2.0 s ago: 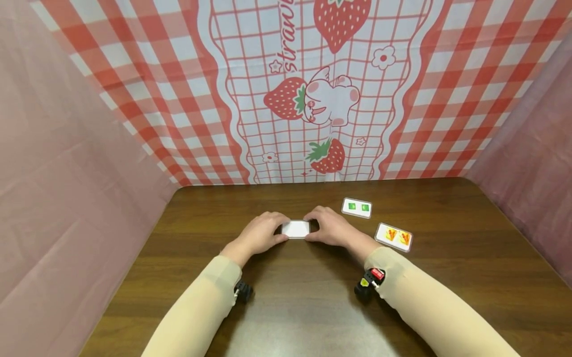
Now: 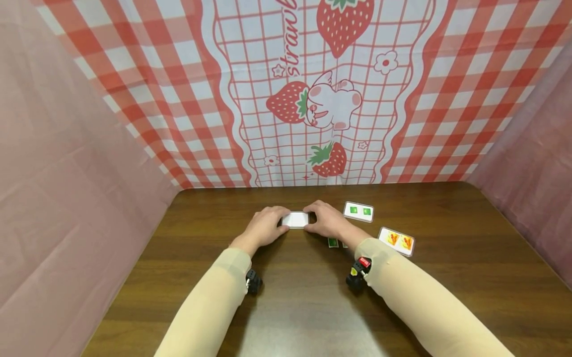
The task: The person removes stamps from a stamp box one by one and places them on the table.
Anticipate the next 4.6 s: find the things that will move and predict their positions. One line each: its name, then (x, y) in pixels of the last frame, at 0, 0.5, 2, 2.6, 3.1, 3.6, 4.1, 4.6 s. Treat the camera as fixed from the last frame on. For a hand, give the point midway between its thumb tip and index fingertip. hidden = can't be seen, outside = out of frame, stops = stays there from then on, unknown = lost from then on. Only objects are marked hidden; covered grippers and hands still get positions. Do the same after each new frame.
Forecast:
white stamp box base: (358, 212) (358, 212) (359, 212) (356, 213) (336, 221) (315, 239) (302, 253) (299, 256)
clear plastic lid: (358, 211) (358, 211) (359, 211) (356, 212) (336, 220) (315, 238) (302, 252) (299, 255)
green stamp: (367, 211) (367, 211) (367, 211) (364, 213) (345, 219) (324, 236) (311, 251) (308, 253)
green stamp: (354, 210) hidden (353, 210) (350, 211) (330, 219) (309, 237) (296, 252) (294, 255)
left hand: (296, 219) (298, 218) (339, 214) (340, 214) (332, 219) (317, 234) (304, 252) (303, 255)
right hand: (309, 219) (321, 212) (368, 211) (364, 212) (347, 220) (327, 236) (313, 251) (311, 254)

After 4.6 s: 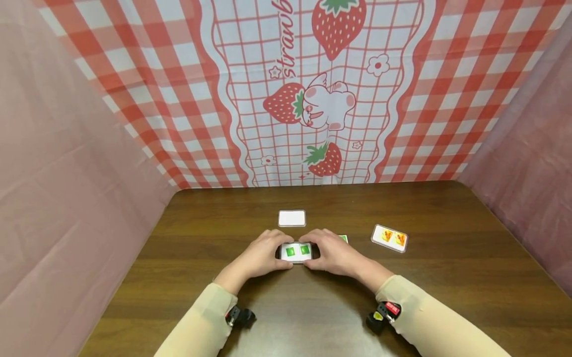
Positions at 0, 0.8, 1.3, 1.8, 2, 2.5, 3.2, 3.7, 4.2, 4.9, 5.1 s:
clear plastic lid: (296, 252) (296, 251) (294, 250) (293, 250) (294, 250) (295, 250) (313, 231) (305, 235) (298, 234) stops
left hand: (299, 252) (299, 250) (300, 251) (300, 249) (298, 249) (298, 248) (294, 249) (287, 260) stops
right hand: (307, 251) (307, 250) (307, 251) (306, 251) (307, 250) (308, 251) (325, 233) (317, 237) (311, 236) (310, 245) (308, 250)

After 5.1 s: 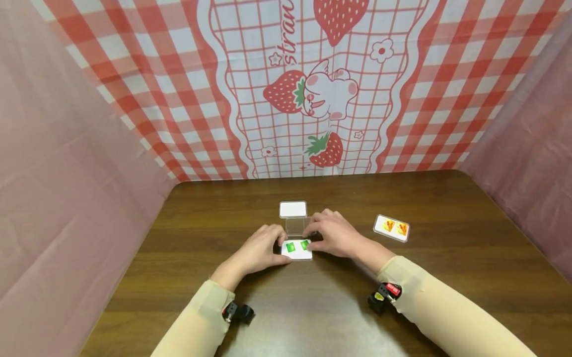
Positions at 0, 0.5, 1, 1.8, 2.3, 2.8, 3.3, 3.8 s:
green stamp: (306, 244) (306, 243) (308, 243) (331, 238) (335, 245) stops
right hand: (311, 242) (312, 242) (315, 240) (336, 233) (340, 239) (340, 242) (339, 238) (323, 235)

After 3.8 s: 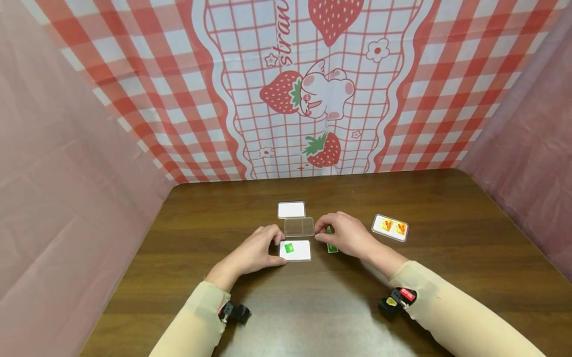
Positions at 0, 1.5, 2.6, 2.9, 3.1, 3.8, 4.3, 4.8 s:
green stamp: (289, 248) (289, 247) (292, 243) (297, 238) (304, 235) (332, 233) (345, 239) (348, 245)
right hand: (321, 235) (295, 244) (300, 238) (305, 234) (312, 231) (339, 228) (351, 234) (353, 239)

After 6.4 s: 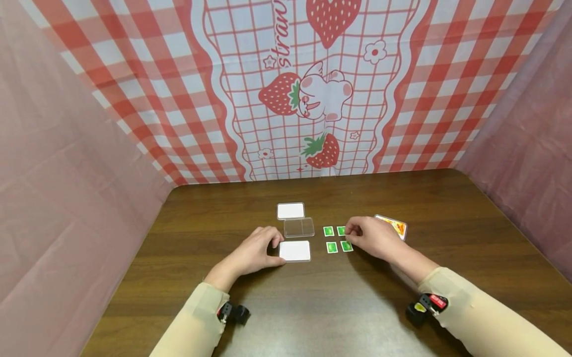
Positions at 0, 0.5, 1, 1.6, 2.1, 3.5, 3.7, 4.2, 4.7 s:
clear plastic lid: (299, 227) (299, 227) (299, 227) (299, 228) (299, 227) (296, 232) (296, 241) (297, 249) (297, 250)
right hand: (352, 235) (332, 224) (318, 224) (314, 226) (315, 227) (313, 235) (313, 242) (313, 251) (312, 253)

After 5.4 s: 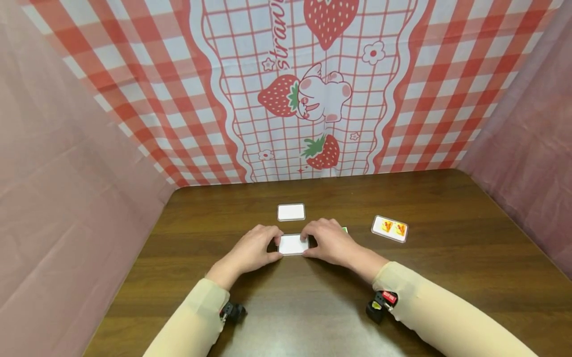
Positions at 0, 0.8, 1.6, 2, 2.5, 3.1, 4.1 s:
white stamp box base: (293, 245) (292, 232) stops
clear plastic lid: (293, 244) (292, 231) stops
left hand: (286, 249) (285, 236) (295, 236) (313, 232) (342, 228) (375, 226) (389, 225)
right hand: (309, 247) (306, 236) (337, 229) (367, 228) (394, 230) (404, 232) (404, 230)

